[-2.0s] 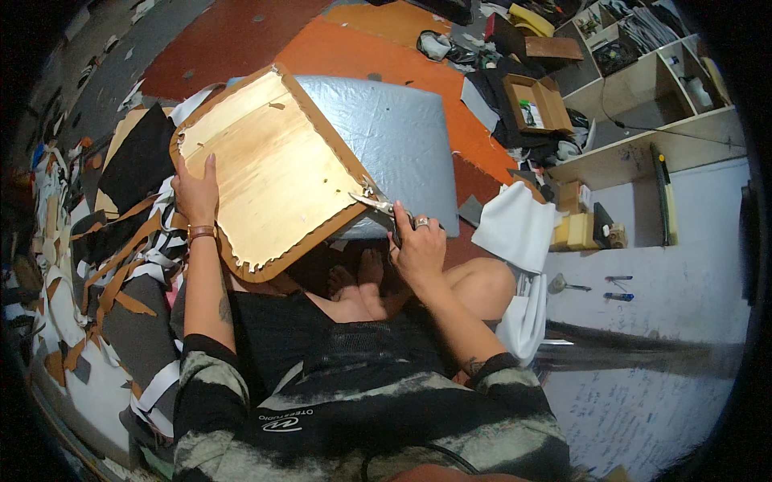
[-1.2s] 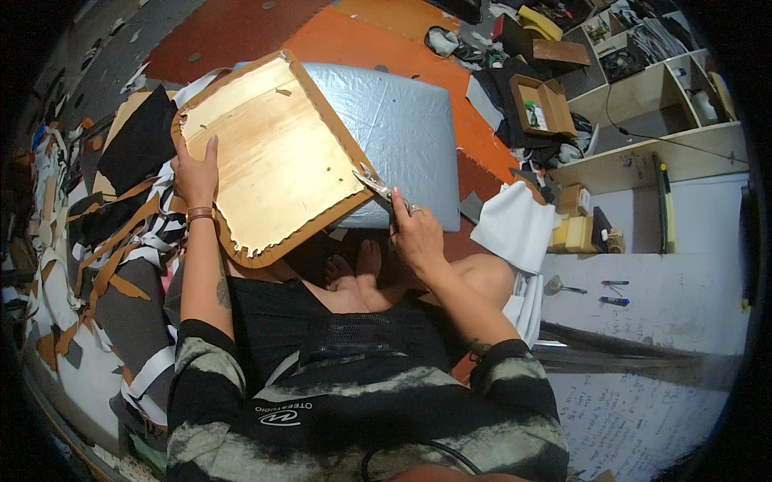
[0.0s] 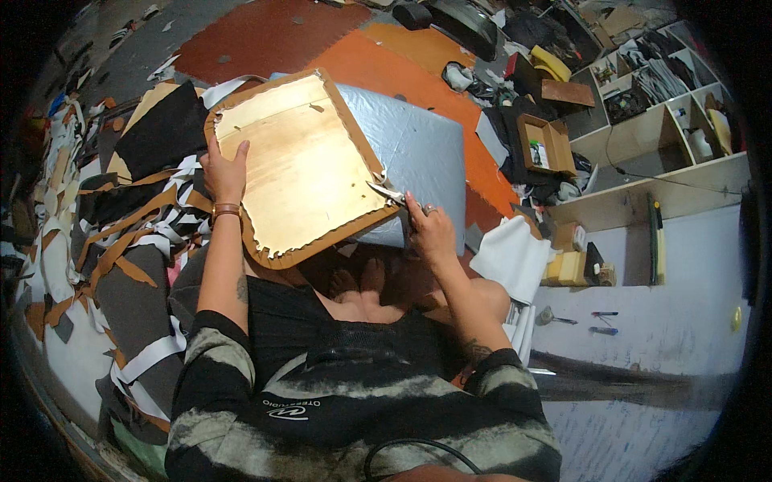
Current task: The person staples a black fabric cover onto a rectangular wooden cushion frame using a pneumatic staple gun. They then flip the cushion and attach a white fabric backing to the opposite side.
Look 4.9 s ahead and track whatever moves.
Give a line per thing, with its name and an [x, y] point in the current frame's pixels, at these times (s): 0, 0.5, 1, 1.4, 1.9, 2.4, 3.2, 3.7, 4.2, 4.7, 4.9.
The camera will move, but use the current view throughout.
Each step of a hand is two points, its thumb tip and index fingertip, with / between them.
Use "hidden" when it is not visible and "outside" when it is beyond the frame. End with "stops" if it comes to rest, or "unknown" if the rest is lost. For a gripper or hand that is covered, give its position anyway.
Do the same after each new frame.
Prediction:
metal scissors: [397, 199] [404, 201] [397, 194] [420, 204] [395, 181] [395, 198] [346, 240] [348, 247] [350, 246] [361, 237] [358, 237]
left hand: [246, 144]/[213, 136] [241, 145]/[216, 147] [238, 147]/[216, 160] [237, 149]/[220, 161] [234, 151]/[216, 161] [238, 148]/[225, 160] [241, 158]/[228, 175] [240, 160]/[226, 177] [239, 159]/[227, 174] [305, 243]/[304, 235] [306, 253]/[304, 247]
right hand: [415, 226]/[408, 192] [407, 226]/[412, 198] [407, 233]/[411, 195] [427, 242]/[428, 203] [424, 202]/[406, 179] [396, 230]/[402, 198] [390, 240]/[355, 226] [389, 254]/[356, 237] [389, 255]/[359, 236] [395, 240]/[387, 230] [391, 240]/[386, 230]

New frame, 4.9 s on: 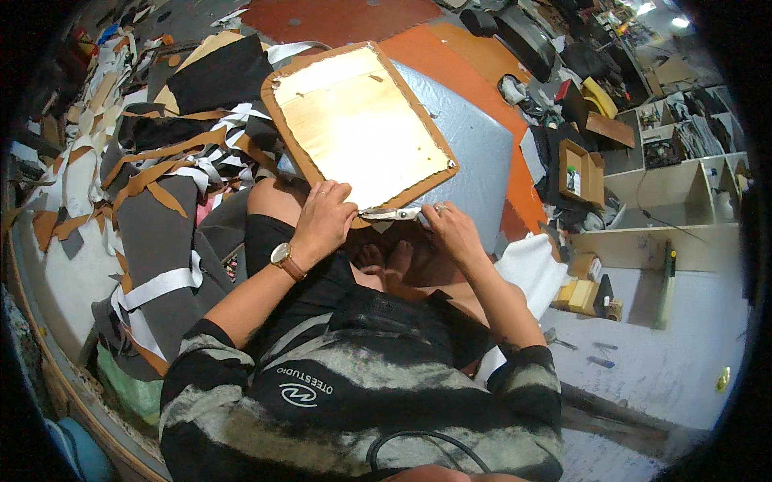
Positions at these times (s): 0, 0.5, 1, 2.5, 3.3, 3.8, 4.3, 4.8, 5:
wooden cushion frame with brown leather edge: [358, 130] [361, 132] [361, 133] [383, 138] [383, 138] [383, 138] [383, 138] [371, 132] [376, 137]
metal scissors: [402, 214] [392, 214] [390, 219] [440, 222] [453, 220] [438, 214] [443, 219] [468, 213] [443, 223]
left hand: [352, 216]/[352, 210] [345, 203]/[346, 194] [326, 216]/[332, 220] outside outside [65, 400]/[57, 312] [240, 122]/[242, 124] [265, 137]/[268, 140] [289, 170]/[285, 179]
right hand: [431, 224]/[430, 213] [424, 218]/[419, 209] [420, 234]/[420, 224] [449, 248]/[457, 229] [455, 246]/[469, 229] [448, 241]/[457, 218] [461, 245]/[462, 220] [460, 236]/[475, 222] [436, 246]/[453, 232]

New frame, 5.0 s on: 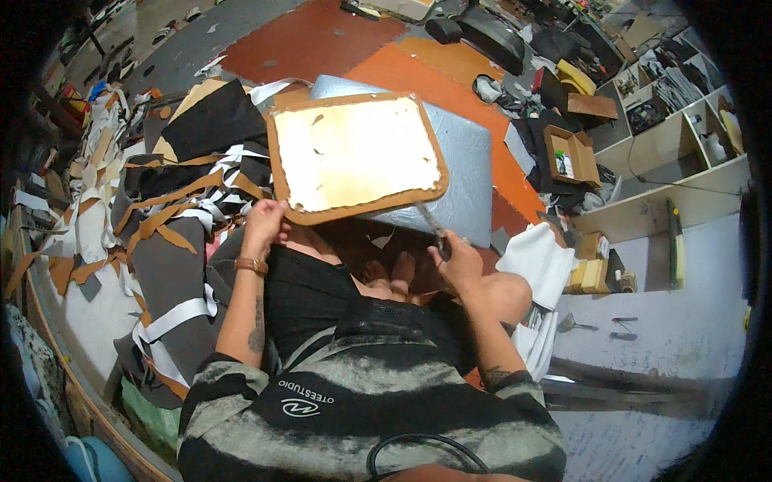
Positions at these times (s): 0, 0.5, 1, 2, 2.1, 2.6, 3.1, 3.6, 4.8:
wooden cushion frame with brown leather edge: [357, 157] [357, 157] [367, 163] [368, 163] [368, 163] [368, 162] [400, 171] stops
metal scissors: [434, 227] [380, 235] [405, 250] [405, 251] [405, 252] [439, 244] [548, 238] hidden hidden
left hand: [284, 200]/[282, 209] [318, 228]/[326, 234] [371, 241]/[378, 247] [370, 242]/[376, 249] [370, 242]/[376, 249] [358, 235]/[365, 245] [399, 278]/[395, 282] [269, 128]/[245, 134] [242, 166]/[235, 160]
right hand: [431, 250]/[446, 233] [404, 255]/[399, 228] [421, 281]/[421, 249] [422, 280]/[419, 250] [421, 280]/[419, 251] [430, 263]/[446, 241] [526, 249]/[539, 245] [505, 299]/[502, 296] [433, 287]/[428, 289]

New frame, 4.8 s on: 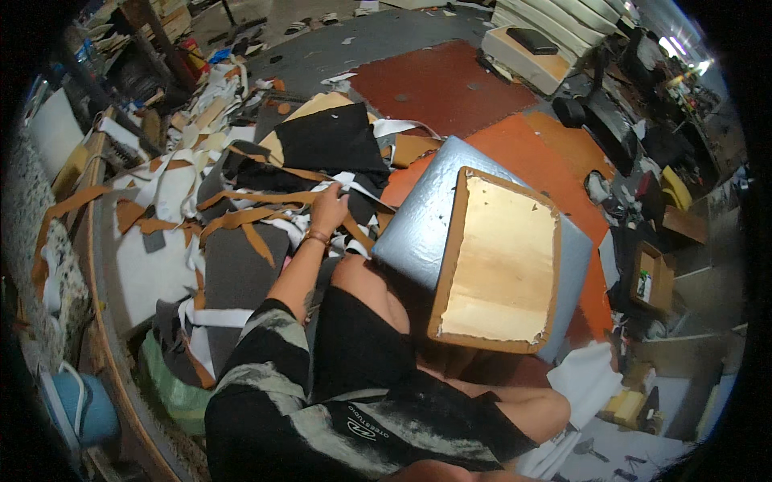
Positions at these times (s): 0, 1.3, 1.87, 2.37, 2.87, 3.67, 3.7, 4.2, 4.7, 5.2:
wooden cushion frame with brown leather edge: [499, 263] [508, 277] [566, 293] [564, 359] stops
black fabric cover: [329, 141] [326, 137] [400, 136] [592, 216] [540, 258] [517, 274] [517, 273] [513, 268] [519, 272] [517, 252]
left hand: [347, 197]/[341, 187] [346, 165]/[344, 156] [428, 199]/[441, 190] [576, 96]/[586, 100] [439, 220]/[455, 208] [412, 233]/[398, 216] [412, 234]/[400, 217] [404, 228]/[395, 216] [408, 232]/[400, 219] [410, 192]/[411, 175]
right hand: [482, 379]/[477, 379] [520, 359]/[521, 351] [520, 295]/[565, 251] [644, 274]/[654, 268] [539, 343]/[550, 339] [558, 363]/[564, 354] [555, 365]/[564, 354] [554, 355]/[564, 348] [578, 348]/[587, 344] [574, 337]/[591, 327]

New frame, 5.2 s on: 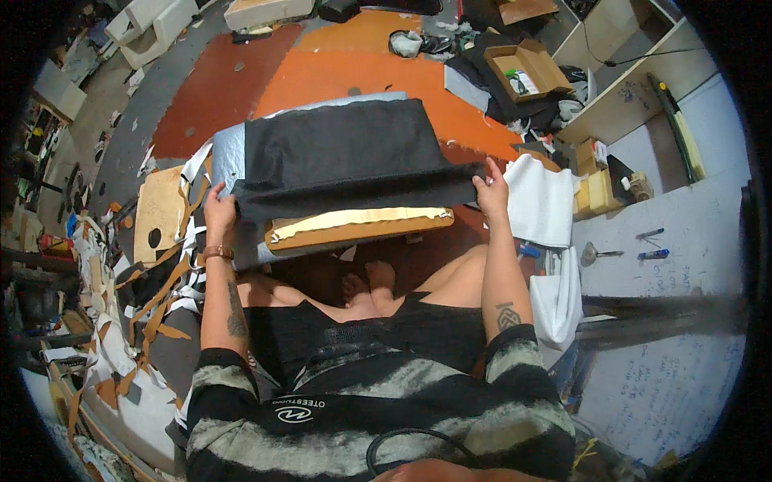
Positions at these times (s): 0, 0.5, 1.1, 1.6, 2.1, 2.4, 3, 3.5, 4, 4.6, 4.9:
black fabric cover: [345, 159] [358, 117] [356, 164] [352, 165] [348, 168] [347, 167] [346, 167] [346, 167] [348, 170] stops
left hand: [230, 196]/[224, 183] [214, 133]/[206, 124] [242, 198]/[231, 193] [244, 209]/[231, 205] [358, 251]/[356, 213] [355, 264]/[358, 230] [295, 232]/[292, 206] [299, 243]/[301, 223] [294, 247]/[298, 233] [291, 226]/[285, 202] [290, 233]/[284, 205]
right hand: [473, 179]/[486, 158] [498, 144]/[504, 125] [474, 196]/[488, 173] [478, 198]/[489, 173] [401, 266]/[393, 223] [407, 263]/[395, 225] [441, 220]/[432, 198] [443, 223]/[440, 213] [451, 231]/[445, 223] [447, 221]/[444, 195] [447, 224]/[443, 202]

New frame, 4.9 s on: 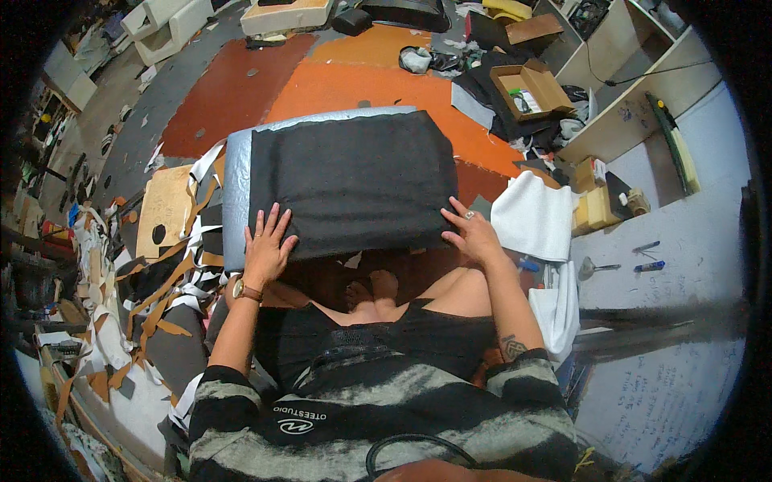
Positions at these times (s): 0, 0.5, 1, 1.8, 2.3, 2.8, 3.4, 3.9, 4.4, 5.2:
black fabric cover: [352, 183] [352, 182] [352, 176] [353, 165] [356, 172] stops
yellow and black pneumatic staple gun: hidden hidden hidden hidden hidden hidden hidden [553, 257] [429, 236] [407, 230]
left hand: [293, 239]/[288, 212] [303, 251]/[307, 232] [305, 245]/[304, 231] [296, 236]/[307, 218] [338, 238]/[328, 201] [399, 260]/[400, 220] [393, 265]/[405, 221] unknown
right hand: [446, 234]/[442, 213] [445, 238]/[438, 223] [453, 219]/[444, 212] [461, 217]/[439, 208] [458, 225]/[439, 212] [502, 310]/[507, 310] [459, 349]/[457, 355] [560, 256]/[556, 260] [425, 242]/[432, 246] [402, 240]/[414, 242]

